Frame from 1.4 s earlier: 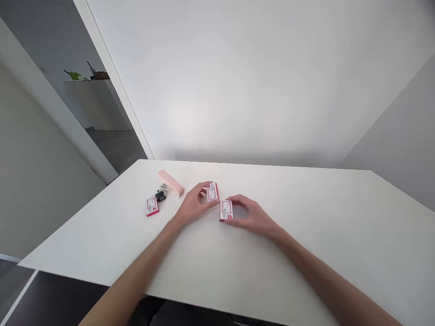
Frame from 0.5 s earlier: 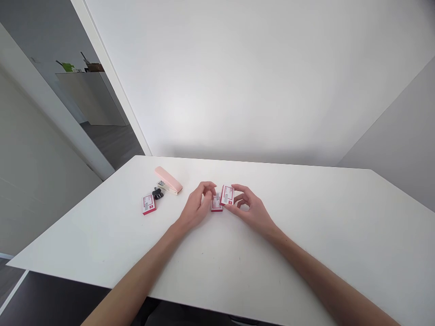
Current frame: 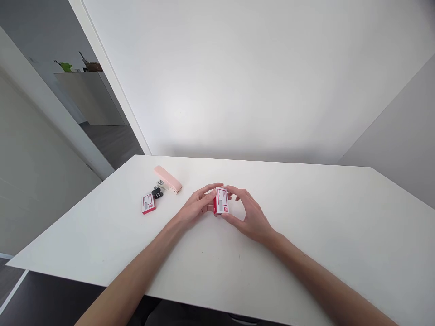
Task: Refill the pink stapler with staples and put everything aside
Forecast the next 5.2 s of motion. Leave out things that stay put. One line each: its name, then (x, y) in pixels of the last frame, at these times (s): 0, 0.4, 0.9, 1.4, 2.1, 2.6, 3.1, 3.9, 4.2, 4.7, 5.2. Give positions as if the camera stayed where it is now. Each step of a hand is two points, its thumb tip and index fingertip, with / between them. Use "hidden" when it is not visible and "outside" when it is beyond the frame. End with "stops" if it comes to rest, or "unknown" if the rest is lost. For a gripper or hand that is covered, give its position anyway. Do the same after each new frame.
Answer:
pink stapler: (169, 179) (169, 179) (169, 179) (169, 179) (169, 179) (167, 180) (174, 178) (180, 176) (180, 177) (182, 178) (194, 180)
red and white staple box: (222, 200) (220, 196) (221, 196) (225, 194) (241, 188) (240, 192) (240, 194) (232, 201) stops
left hand: (216, 190)/(226, 187) (215, 187)/(220, 183) (219, 192)/(221, 184) (221, 196)/(219, 186) (212, 191)/(209, 179) (181, 185)/(163, 168) (183, 187)/(172, 169) (182, 183)/(176, 171) (182, 179)/(174, 168) (184, 176)/(175, 168) (194, 181)/(190, 171)
right hand: (222, 213)/(223, 189) (230, 206)/(221, 190) (233, 203)/(223, 193) (228, 204)/(225, 190) (244, 193)/(242, 185) (245, 197)/(241, 189) (247, 201)/(241, 192) (237, 208)/(233, 200) stops

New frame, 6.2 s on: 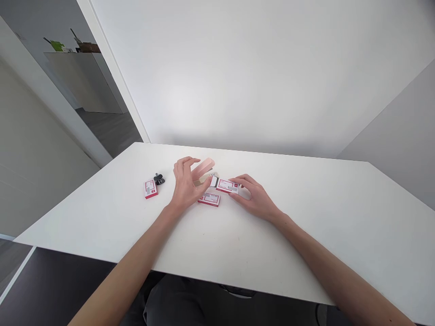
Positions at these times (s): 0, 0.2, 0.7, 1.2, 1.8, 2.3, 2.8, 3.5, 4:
pink stapler: (203, 170) (205, 171) (214, 172) (220, 175) (223, 176) (221, 176) (231, 190) (241, 193) (240, 185)
red and white staple box: (227, 187) (226, 189) (225, 189) (227, 195) (219, 194) (216, 189) (217, 191) (214, 187) (218, 191)
left hand: (211, 178)/(201, 162) (214, 182)/(206, 165) (206, 174)/(211, 163) (222, 189)/(211, 183) (229, 211)/(222, 180) (223, 200)/(218, 176) (224, 201)/(221, 177) (222, 196)/(217, 175) (227, 201)/(223, 178)
right hand: (232, 193)/(227, 182) (231, 195)/(225, 185) (229, 196)/(225, 187) (233, 189)/(229, 179) (234, 190)/(230, 183) (230, 186)/(222, 166) (233, 188)/(227, 181) (238, 194)/(239, 183) (235, 187)/(239, 169)

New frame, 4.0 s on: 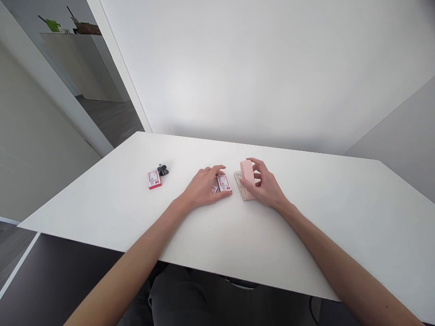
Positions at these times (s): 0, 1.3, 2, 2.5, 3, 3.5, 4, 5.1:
red and white staple box: (215, 188) (214, 178) (229, 197) stops
red and white staple box: (224, 183) (229, 201) stops
red and white staple box: (154, 179) (154, 179) (154, 179) (160, 190) (227, 188) stops
black binder clips: (162, 170) (162, 170) (162, 170) (162, 170) (162, 170) (166, 170) (216, 173) (228, 177)
left hand: (232, 194)/(228, 170) (225, 189)/(219, 168) (197, 166)/(194, 155) (168, 195)/(158, 179) (233, 200)/(230, 177) (177, 173)/(169, 161) (210, 175)/(214, 157) (171, 186)/(174, 171)
right hand: (241, 180)/(245, 161) (239, 180)/(235, 173) (253, 165)/(241, 173) (250, 167)/(242, 174) (243, 176)/(237, 175) (243, 176)/(237, 175) (243, 175)/(237, 176) (180, 207)/(182, 190)

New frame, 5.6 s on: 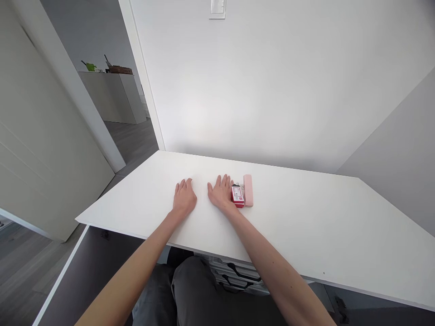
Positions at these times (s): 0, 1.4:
right hand: (209, 184)/(221, 177) (274, 186)/(274, 179)

